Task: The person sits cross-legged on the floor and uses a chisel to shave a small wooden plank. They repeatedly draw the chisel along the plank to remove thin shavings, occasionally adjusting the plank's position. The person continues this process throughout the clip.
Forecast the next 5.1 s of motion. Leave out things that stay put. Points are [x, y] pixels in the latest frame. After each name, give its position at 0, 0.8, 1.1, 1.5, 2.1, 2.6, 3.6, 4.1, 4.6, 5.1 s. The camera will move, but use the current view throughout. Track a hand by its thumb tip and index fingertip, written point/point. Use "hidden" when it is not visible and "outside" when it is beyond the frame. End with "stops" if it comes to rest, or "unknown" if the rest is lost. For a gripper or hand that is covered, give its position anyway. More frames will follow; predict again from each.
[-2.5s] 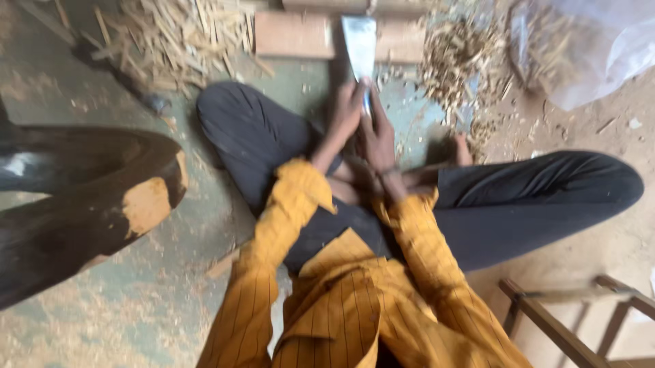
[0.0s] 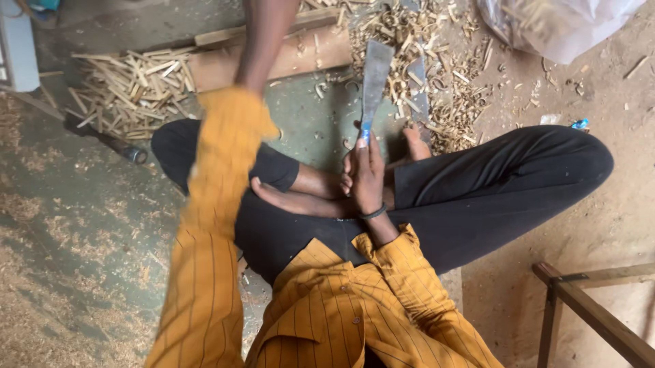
wide-bladed chisel with blue collar: [370, 104] [354, 105] [328, 111] [305, 117] [298, 85] [300, 113] [338, 111] [318, 118] [306, 117] [305, 114]
small thin wooden strip: hidden [285, 39] [285, 38] [290, 55] stops
left hand: [300, 3]/outside [294, 50]/[290, 46] [285, 49]/[278, 41] [310, 125]/[329, 131] [301, 93]/[323, 99] [305, 117]/[324, 128] [297, 52]/[283, 41] [287, 45]/[280, 45] [312, 123]/[330, 130] [311, 122]/[329, 129]
right hand: [361, 143]/[357, 125] [350, 142]/[345, 127] [333, 149]/[342, 120] [316, 152]/[320, 125] [310, 131]/[318, 103] [310, 152]/[308, 122] [341, 150]/[353, 121] [326, 155]/[332, 123] [318, 152]/[316, 122] [316, 150]/[317, 121]

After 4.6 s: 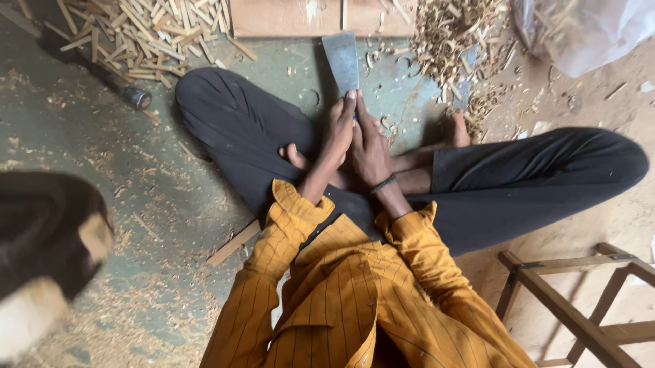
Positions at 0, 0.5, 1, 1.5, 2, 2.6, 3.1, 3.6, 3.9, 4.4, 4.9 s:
wide-bladed chisel with blue collar: [348, 86] [347, 83] [350, 74] [343, 79] [342, 40] [415, 89] [402, 81] [386, 87] [394, 82] [378, 82] [341, 50]
small thin wooden strip: [344, 14] [344, 14] [344, 14] [344, 14] hidden hidden [323, 14] [325, 3] outside outside outside
left hand: [352, 94]/[366, 104] [350, 92]/[364, 103] [353, 83]/[360, 103] [348, 83]/[358, 102] [351, 38]/[358, 60] [328, 11]/outside [316, 20]/outside [308, 13]/[303, 7] [324, 6]/outside [329, 8]/[323, 3] [346, 61]/[353, 73]
right hand: [357, 125]/[362, 93] [354, 123]/[361, 92] [358, 125]/[365, 96] [351, 120]/[359, 88] [345, 82]/[359, 47] [409, 127]/[394, 138] [395, 117]/[387, 99] [380, 125]/[351, 135] [391, 119]/[379, 112] [374, 117]/[388, 87] [347, 91]/[358, 55]

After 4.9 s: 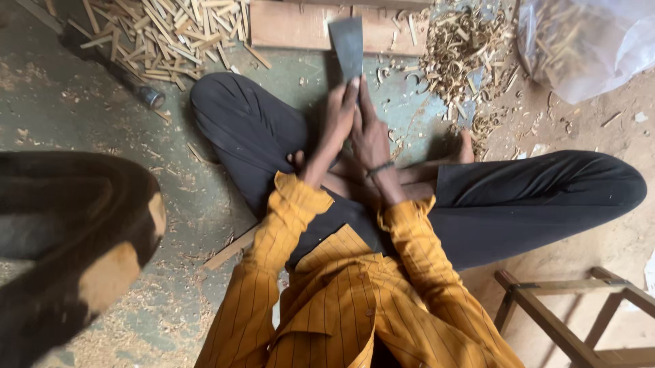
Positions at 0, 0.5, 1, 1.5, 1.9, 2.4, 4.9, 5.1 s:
wide-bladed chisel with blue collar: [351, 70] [351, 73] [346, 62] [400, 107] [390, 105] [353, 77] [567, 107] [567, 108]
left hand: [355, 80]/[361, 92] [354, 81]/[357, 98] [352, 67]/[357, 81] [356, 29]/[351, 14] [356, 28]/[355, 16] [350, 81]/[361, 87] unknown
right hand: [355, 107]/[367, 75] [353, 111]/[365, 80] [349, 99]/[363, 66] [396, 141]/[390, 128] [385, 137]/[388, 117] [356, 117]/[369, 86] [535, 143]/[519, 127] [536, 140]/[520, 126]

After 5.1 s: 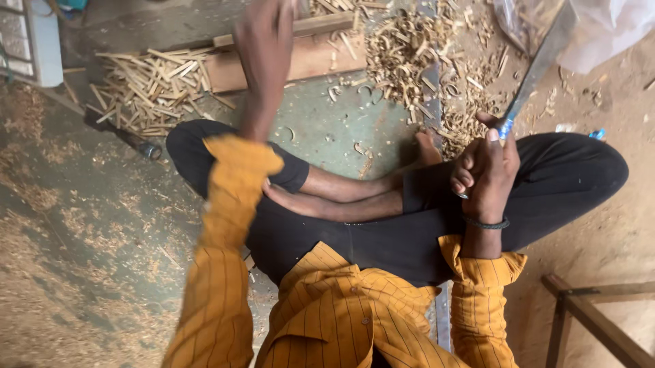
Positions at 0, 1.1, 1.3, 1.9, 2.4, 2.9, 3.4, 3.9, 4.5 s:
wide-bladed chisel with blue collar: [524, 90] [465, 87] [354, 123] [321, 115] [317, 94] [315, 112] [313, 83] [376, 103] [316, 110]
left hand: outside [305, 40]/[301, 39] [302, 77]/[305, 83] [325, 124]/[342, 133] [318, 102]/[338, 114] [319, 116]/[338, 131] [319, 81]/[336, 95] [314, 52]/[299, 35] [314, 113]/[330, 121]
right hand: [495, 131]/[481, 117] [436, 138]/[442, 120] [357, 165]/[372, 130] [330, 153]/[335, 124] [328, 139]/[336, 109] [322, 156]/[327, 123] [322, 114]/[331, 83] [372, 142]/[371, 132] [324, 150]/[331, 116]

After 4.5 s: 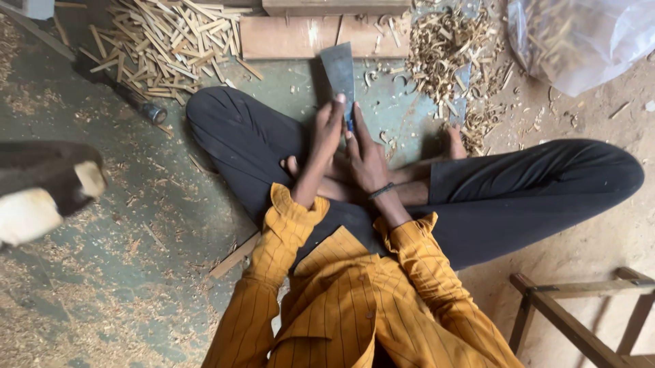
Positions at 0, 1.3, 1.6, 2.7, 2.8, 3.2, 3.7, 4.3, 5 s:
wide-bladed chisel with blue collar: [344, 94] [340, 96] [344, 64] [508, 103] [493, 104] [488, 107] [477, 109] [464, 105] [457, 104]
small thin wooden strip: [339, 30] [339, 30] [339, 30] [339, 30] [339, 30] [254, 68] hidden hidden hidden
left hand: [341, 97]/[353, 108] [346, 103]/[354, 122] [350, 70]/[355, 91] [268, 50]/[266, 47] [288, 67]/[284, 62] [246, 61]/[236, 53] outside outside [346, 26]/[343, 18]
right hand: [349, 135]/[360, 102] [343, 138]/[355, 108] [343, 111]/[357, 79] [476, 136]/[468, 126] [468, 138]/[459, 127] [460, 138]/[454, 129] [449, 142]/[445, 134] [433, 143]/[432, 132] [439, 139]/[442, 131]

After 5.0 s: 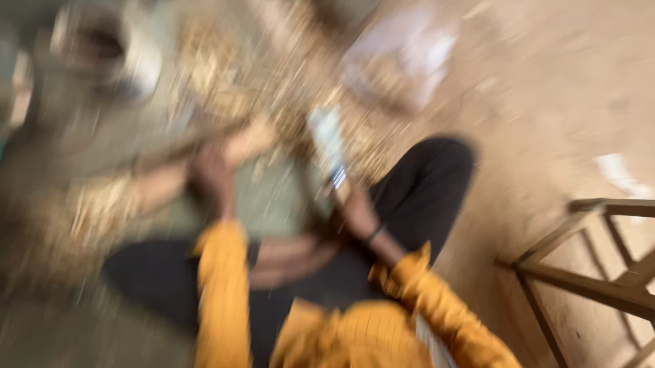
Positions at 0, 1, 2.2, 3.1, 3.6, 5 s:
wide-bladed chisel with blue collar: [333, 158] [250, 192] [242, 176] [263, 188] [247, 191] [246, 185]
left hand: [224, 146]/[218, 143] [260, 201]/[278, 203] [249, 180]/[262, 187] [222, 148]/[220, 152] [257, 198]/[270, 201] [239, 184]/[251, 190]
right hand: [336, 190]/[336, 182] [267, 222]/[258, 195] [254, 203]/[254, 177] [280, 215]/[279, 187] [265, 220]/[262, 193] [266, 214]/[263, 185]

